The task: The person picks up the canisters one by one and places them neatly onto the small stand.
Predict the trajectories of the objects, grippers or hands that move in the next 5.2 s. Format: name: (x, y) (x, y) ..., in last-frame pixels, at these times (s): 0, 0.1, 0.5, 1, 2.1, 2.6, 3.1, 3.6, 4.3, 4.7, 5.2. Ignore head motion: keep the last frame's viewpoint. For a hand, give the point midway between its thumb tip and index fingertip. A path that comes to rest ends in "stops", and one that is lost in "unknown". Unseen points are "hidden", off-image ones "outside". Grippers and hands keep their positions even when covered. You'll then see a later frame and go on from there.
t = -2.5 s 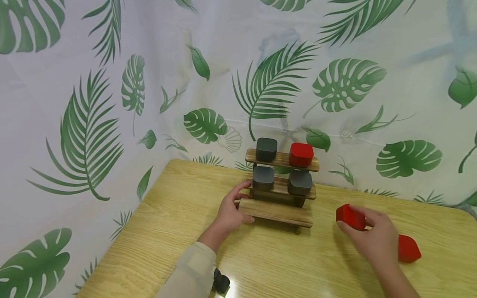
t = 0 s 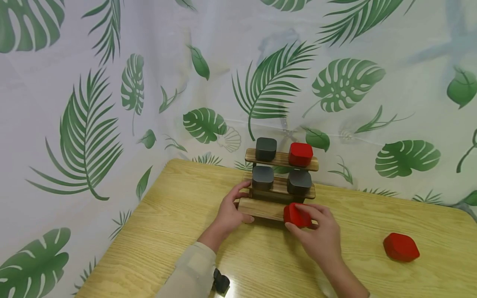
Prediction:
red canister: (297, 215) (295, 215) (288, 213) (282, 212) (265, 207) (262, 205) stops
right hand: (294, 209) (292, 208) (286, 208) (280, 206) (264, 202) (260, 200) (259, 199) (259, 200) (273, 205) (284, 208) (296, 210)

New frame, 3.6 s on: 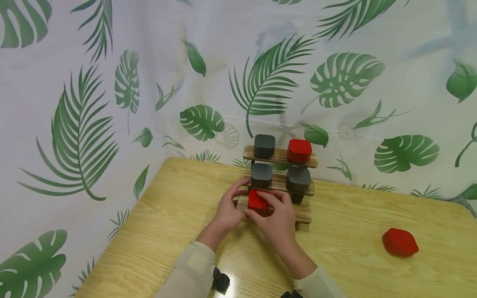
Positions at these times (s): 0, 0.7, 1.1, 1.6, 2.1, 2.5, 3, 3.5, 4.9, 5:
right hand: (258, 197) (272, 203) (283, 205) (295, 207) (318, 205) (331, 206) (345, 209) (355, 209) (385, 216) (386, 216)

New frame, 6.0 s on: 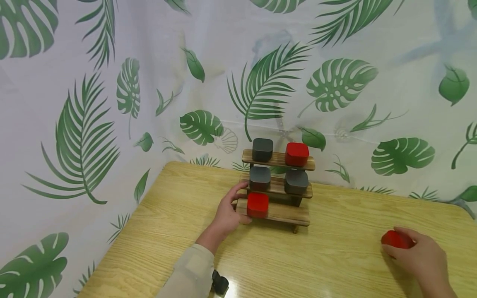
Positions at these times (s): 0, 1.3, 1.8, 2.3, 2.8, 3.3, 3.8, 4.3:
red canister: (396, 243) (384, 235) (372, 232) (359, 228) (345, 226) (336, 224) (325, 222) (316, 218)
right hand: (385, 230) (373, 223) (362, 220) (353, 217) (339, 215) (330, 214) (321, 212) (313, 208)

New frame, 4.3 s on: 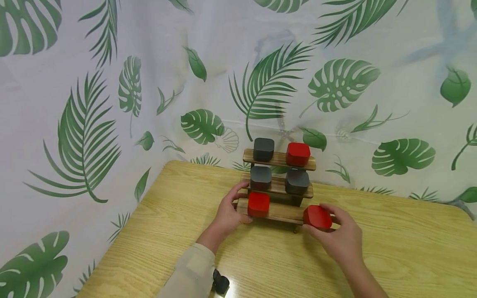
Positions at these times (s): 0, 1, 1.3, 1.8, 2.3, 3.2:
red canister: (317, 218) (304, 212) (301, 212) stops
right hand: (313, 208) (301, 204) (298, 203) (295, 202) (295, 202) (302, 202)

